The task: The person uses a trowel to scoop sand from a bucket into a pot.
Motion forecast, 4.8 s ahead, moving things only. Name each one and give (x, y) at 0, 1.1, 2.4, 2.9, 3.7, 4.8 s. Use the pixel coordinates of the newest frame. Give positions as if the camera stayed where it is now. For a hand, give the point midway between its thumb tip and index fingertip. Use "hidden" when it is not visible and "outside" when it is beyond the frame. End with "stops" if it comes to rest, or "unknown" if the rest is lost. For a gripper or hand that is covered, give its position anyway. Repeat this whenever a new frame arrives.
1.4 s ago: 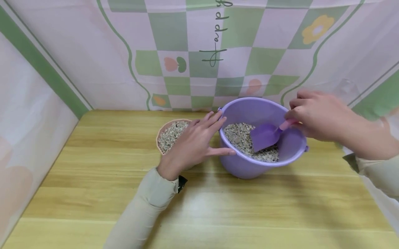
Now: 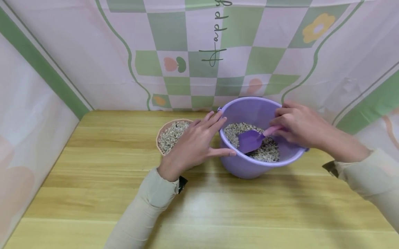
purple trowel with pink handle: (258, 137) (252, 136) (253, 132) (256, 130) (261, 126) (259, 122)
right hand: (279, 132) (273, 131) (279, 127) (283, 127) (290, 123) (291, 117)

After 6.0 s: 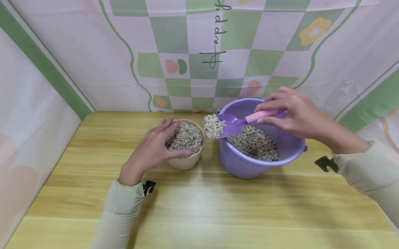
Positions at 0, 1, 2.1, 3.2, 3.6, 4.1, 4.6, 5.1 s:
purple trowel with pink handle: (239, 123) (221, 119) (205, 120) (198, 122) (198, 121) (198, 125) (202, 125) (204, 126)
left hand: (193, 137) (185, 139) stops
right hand: (267, 117) (248, 113) (229, 112) (219, 115) (218, 115) (217, 117) (221, 117) (226, 117)

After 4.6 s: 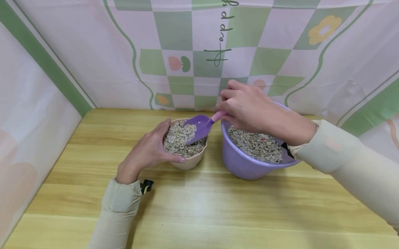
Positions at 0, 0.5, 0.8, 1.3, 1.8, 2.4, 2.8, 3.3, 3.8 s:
purple trowel with pink handle: (206, 124) (208, 126) (208, 122) (229, 107) (254, 108) (261, 117) (257, 130) (255, 139) (254, 141)
right hand: (225, 117) (231, 117) (232, 111) (260, 100) (289, 107) (294, 115) (288, 127) (283, 135) (284, 136)

